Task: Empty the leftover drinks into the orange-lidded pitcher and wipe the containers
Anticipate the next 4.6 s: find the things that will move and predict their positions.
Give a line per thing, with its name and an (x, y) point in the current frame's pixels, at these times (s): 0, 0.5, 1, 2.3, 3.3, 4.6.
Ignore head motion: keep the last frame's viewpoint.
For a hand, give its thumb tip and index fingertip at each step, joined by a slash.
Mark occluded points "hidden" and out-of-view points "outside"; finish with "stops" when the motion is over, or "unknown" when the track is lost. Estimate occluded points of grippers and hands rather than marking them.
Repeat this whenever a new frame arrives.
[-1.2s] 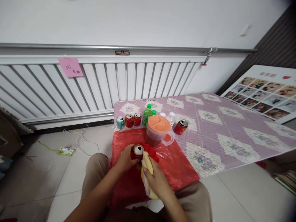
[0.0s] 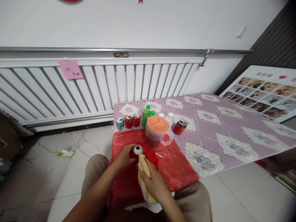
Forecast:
red can with gold rim: (137, 152) (138, 153) (138, 153) (139, 153) (143, 151) (165, 161)
yellow cloth: (145, 177) (168, 175) (173, 169) (170, 167) (147, 182) (171, 171)
left hand: (136, 159)/(137, 145) (136, 160)/(135, 144) (140, 158)/(136, 146) (140, 159)/(137, 144) (143, 158)/(141, 141) (163, 172)/(160, 150)
right hand: (142, 170)/(143, 157) (167, 168)/(166, 156) (164, 169)/(163, 159) (171, 172)/(166, 161) (150, 167)/(141, 166) unknown

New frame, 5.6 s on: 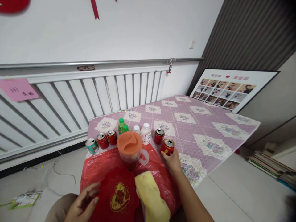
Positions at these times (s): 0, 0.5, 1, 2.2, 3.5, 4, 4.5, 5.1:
left hand: (98, 196)/(98, 185) (99, 192)/(99, 184) (99, 193)/(98, 185) (90, 201)/(91, 190) (91, 199)/(94, 189) (92, 172)/(89, 161) (113, 136)/(112, 126) (112, 139)/(115, 132)
right hand: (162, 151)/(166, 146) (161, 147)/(166, 141) (164, 148)/(171, 142) (166, 172)/(165, 168) (164, 171)/(163, 168) stops

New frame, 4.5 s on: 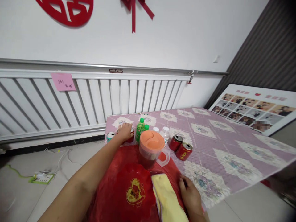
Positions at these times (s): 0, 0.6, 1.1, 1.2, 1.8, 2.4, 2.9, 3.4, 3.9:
red can with silver top: (131, 135) (131, 136) (130, 141) (130, 143) (130, 171) (136, 179) (137, 181) (134, 182) (128, 174)
left hand: (132, 134)/(132, 125) (131, 136)/(133, 131) (128, 143)/(132, 133) (128, 145)/(131, 134) (130, 177)/(130, 157) (137, 186)/(133, 162) (129, 195)/(130, 164) (131, 196)/(132, 171) (127, 184)/(125, 164)
right hand: (180, 179)/(178, 176) (180, 179)/(178, 176) (180, 179)/(177, 176) (179, 178)/(177, 176) (180, 179)/(178, 173) (132, 191)/(140, 170) (132, 196)/(138, 173) (132, 196)/(138, 171) (159, 191)/(159, 183)

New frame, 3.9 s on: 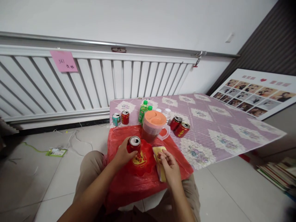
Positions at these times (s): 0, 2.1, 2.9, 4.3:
orange-lidded pitcher: (153, 126) hidden (174, 152) (162, 152)

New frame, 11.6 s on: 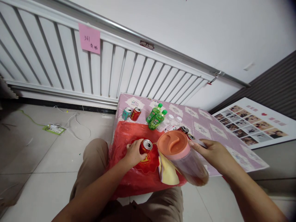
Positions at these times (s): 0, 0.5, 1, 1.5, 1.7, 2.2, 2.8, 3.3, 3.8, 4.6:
right hand: (187, 142)/(192, 150) (187, 142)/(192, 150) (187, 141)/(193, 150) (187, 140)/(196, 151) (187, 140)/(196, 151) (187, 140)/(196, 151) (186, 140)/(193, 151) (186, 141)/(193, 150) (185, 141)/(191, 149) (182, 142)/(187, 148)

